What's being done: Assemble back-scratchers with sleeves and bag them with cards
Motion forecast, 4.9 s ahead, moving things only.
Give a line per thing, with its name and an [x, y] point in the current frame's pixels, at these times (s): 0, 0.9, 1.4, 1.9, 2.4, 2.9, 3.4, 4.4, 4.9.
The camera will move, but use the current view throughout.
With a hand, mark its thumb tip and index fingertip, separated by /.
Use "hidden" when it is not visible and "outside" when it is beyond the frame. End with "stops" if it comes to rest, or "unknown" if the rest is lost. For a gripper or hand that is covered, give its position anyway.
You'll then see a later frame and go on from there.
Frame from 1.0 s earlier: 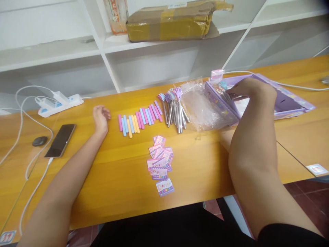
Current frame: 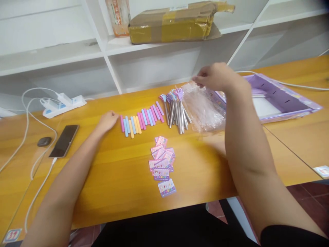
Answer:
purple-claw telescopic back-scratcher: hidden hidden hidden [182, 103] [183, 102] [172, 109] [188, 97] [193, 93] [192, 92]
purple handle sleeve: [150, 117] [150, 117] [150, 117] [150, 117] [150, 117] [150, 117] [150, 117] [156, 120] [156, 121]
left hand: [119, 116]/[115, 117] [122, 116]/[117, 119] [123, 118]/[116, 121] [124, 119]/[118, 124] [125, 118]/[117, 126] [121, 117]/[119, 126] [154, 128]/[151, 105] [163, 130]/[154, 103] [163, 129]/[155, 106]
right hand: [195, 80]/[199, 86] [174, 94]/[179, 90] [173, 95]/[179, 91] [176, 92]/[180, 91] [176, 91]/[181, 92] [163, 89]/[172, 93] [184, 71]/[193, 77] [191, 68]/[201, 74] [192, 67]/[198, 74]

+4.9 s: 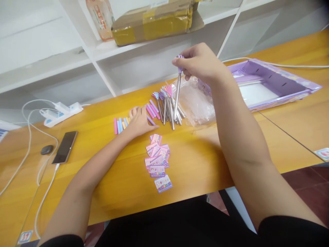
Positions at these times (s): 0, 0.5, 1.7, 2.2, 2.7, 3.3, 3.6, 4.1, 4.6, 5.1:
purple-claw telescopic back-scratcher: [178, 88] [165, 86] [156, 87] [152, 92] [149, 94] [151, 96] [150, 97] [150, 98] [150, 98] [147, 101]
purple handle sleeve: [151, 120] [142, 124] [140, 125] [142, 128] [138, 128] [141, 131] stops
left hand: [158, 128]/[148, 105] [141, 128]/[145, 123] [137, 125]/[141, 132] [140, 128]/[141, 136] [144, 133]/[132, 135] [145, 136]/[133, 139] stops
right hand: [174, 64]/[181, 70] [155, 67]/[169, 68] [153, 51]/[158, 66] [141, 53]/[141, 76] [140, 57]/[138, 87] [140, 58]/[139, 84] [141, 60]/[140, 86] [141, 66]/[142, 88] [142, 63]/[140, 88] [140, 71]/[135, 97]

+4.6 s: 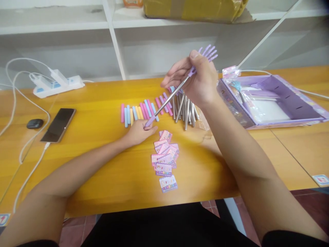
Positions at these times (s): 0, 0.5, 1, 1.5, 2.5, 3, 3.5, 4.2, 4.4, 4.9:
purple-claw telescopic back-scratcher: [179, 87] [175, 90] [171, 94] [167, 98] [164, 103] [164, 95] [155, 90] [171, 98] [173, 111] [174, 117]
purple handle sleeve: [150, 122] [149, 122] [149, 122] [149, 122] [148, 123] [147, 114] [129, 99] [92, 111] [90, 119] [87, 122]
left hand: [156, 129]/[142, 129] [156, 128]/[142, 129] [155, 128]/[142, 129] [155, 128]/[142, 129] [154, 128]/[141, 129] [158, 126]/[141, 125] [132, 103]/[123, 109] [97, 111]/[83, 118] [91, 120]/[76, 126] [92, 123]/[80, 128]
right hand: [192, 36]/[172, 72] [190, 46]/[164, 81] [186, 56]/[160, 91] [160, 76]/[155, 96] [166, 79]/[151, 103] [172, 88]/[172, 63] [166, 83]/[163, 88] [241, 88]/[241, 95] [249, 103]/[253, 106] [249, 119]/[248, 116]

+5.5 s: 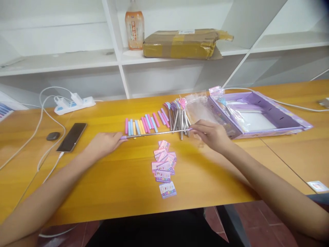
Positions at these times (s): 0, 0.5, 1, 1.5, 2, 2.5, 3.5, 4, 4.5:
purple-claw telescopic back-scratcher: [160, 133] [156, 144] [155, 145] [168, 134] [167, 138] [166, 136] [160, 138] [179, 137] [177, 139]
purple handle sleeve: [123, 138] [143, 145] [142, 145] [94, 139] [96, 143] [112, 141] [143, 141] [85, 147] [101, 148]
left hand: [125, 139]/[118, 140] [143, 147]/[136, 146] [141, 147]/[134, 147] [96, 138]/[83, 143] [97, 143]/[90, 147] [112, 143]/[108, 144] [143, 142]/[137, 143] [88, 146]/[78, 150] [102, 149]/[94, 152]
right hand: [192, 131]/[188, 132] [165, 142]/[161, 145] [167, 144]/[166, 145] [237, 126]/[235, 129] [240, 135]/[236, 134] [216, 130]/[215, 132] [170, 136]/[168, 139] [260, 130]/[259, 130] [248, 128]/[253, 132]

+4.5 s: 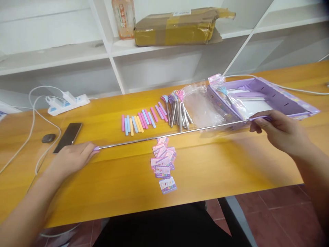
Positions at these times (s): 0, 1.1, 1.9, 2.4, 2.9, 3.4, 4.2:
purple-claw telescopic back-scratcher: [175, 134] [159, 134] [153, 129] [152, 126] [147, 123] [142, 120] [142, 117]
purple handle sleeve: [96, 149] [140, 141] [139, 136] [138, 137] [137, 138] [136, 139] [158, 120]
clear plastic bag: hidden hidden [202, 112] [207, 111] [164, 112] [145, 134] [91, 112]
left hand: [97, 150]/[90, 153] [140, 143]/[135, 145] [141, 138]/[138, 141] [141, 137]/[140, 134] unknown
right hand: [249, 118]/[254, 122] [172, 129]/[172, 133] [192, 108]/[197, 106] [206, 106]/[206, 103] [161, 109]/[161, 108] [140, 132]/[141, 130] [155, 122]/[153, 121]

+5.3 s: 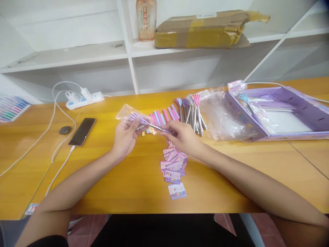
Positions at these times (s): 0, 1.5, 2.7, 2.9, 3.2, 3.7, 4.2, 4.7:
purple-claw telescopic back-scratcher: [150, 125] [133, 121] [141, 141] [138, 155] [142, 167] [147, 178] stops
purple handle sleeve: [168, 132] [148, 134] [146, 166] [138, 179] [138, 197] [140, 208] stops
clear plastic bag: [133, 119] [135, 124] [141, 144] [140, 164] [142, 177] [145, 183] stops
pink and purple printed card: hidden hidden hidden hidden hidden [171, 150] [162, 136] [160, 137]
left hand: [140, 118]/[140, 119] [149, 128]/[148, 129] [139, 118]/[141, 120] [145, 124]/[142, 128] [149, 128]/[146, 141] [155, 135]/[154, 142] [156, 137]/[156, 142] [158, 140]/[159, 139]
right hand: [160, 133]/[163, 133] [164, 143]/[160, 140] [146, 172]/[154, 165] [147, 192]/[157, 187] [172, 176]/[169, 162] [170, 159]/[170, 158] [165, 134]/[168, 134] [163, 134]/[163, 134]

